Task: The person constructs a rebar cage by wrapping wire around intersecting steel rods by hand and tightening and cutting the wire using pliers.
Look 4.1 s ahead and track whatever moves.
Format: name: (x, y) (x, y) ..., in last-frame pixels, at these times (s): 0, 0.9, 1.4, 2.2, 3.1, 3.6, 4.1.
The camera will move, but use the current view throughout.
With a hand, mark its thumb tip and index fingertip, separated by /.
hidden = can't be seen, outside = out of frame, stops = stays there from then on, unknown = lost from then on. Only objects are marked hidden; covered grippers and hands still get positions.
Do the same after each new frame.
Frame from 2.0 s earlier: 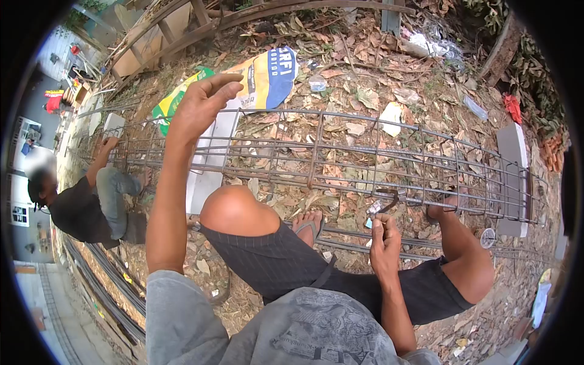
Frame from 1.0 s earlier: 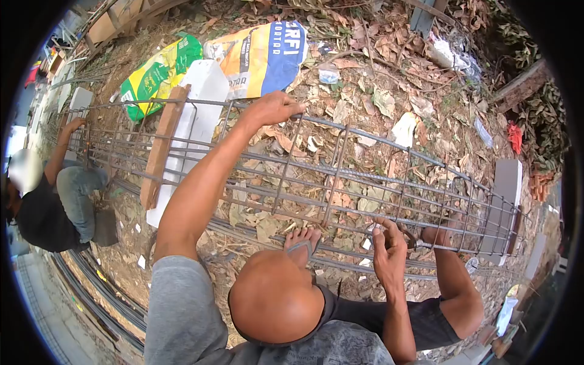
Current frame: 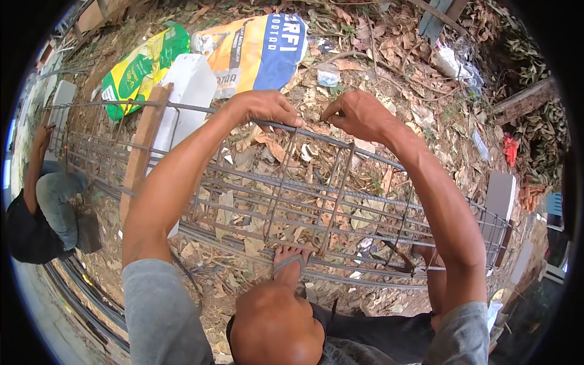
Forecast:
short thin tie wire: (321, 121) (301, 124) (300, 126) (298, 125) (296, 129) (294, 132) (295, 134)
left hand: (304, 125)/(293, 129) (299, 126)/(299, 130) (300, 125)/(300, 130) (300, 123)/(301, 125) (297, 127)/(297, 128) (291, 131)/(299, 128) (288, 138)/(297, 124)
right hand: (335, 121)/(327, 118) (312, 120)/(316, 120) (303, 141)/(311, 125) (307, 114)/(312, 114) (288, 138)/(289, 139) (289, 154)/(289, 154) (281, 172)/(283, 171)

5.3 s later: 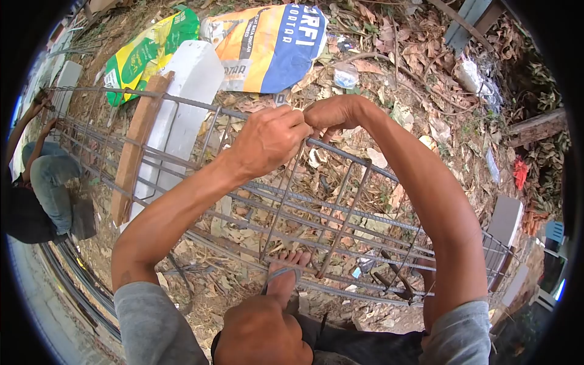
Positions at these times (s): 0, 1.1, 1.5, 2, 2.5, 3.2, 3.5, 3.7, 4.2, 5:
dark steel pliers: (399, 284) (399, 284) (399, 284) (399, 284) (399, 284) (399, 285) (429, 313) (499, 288) (423, 213) (362, 115)
right hand: (297, 133)/(293, 136) (317, 136)/(314, 126) (316, 135)/(320, 133) (303, 127)/(329, 135) (441, 265)/(443, 232) (411, 299)/(414, 292) (477, 327)/(482, 309) (487, 282)/(487, 254) (422, 245)/(413, 226) (418, 108)/(363, 84)

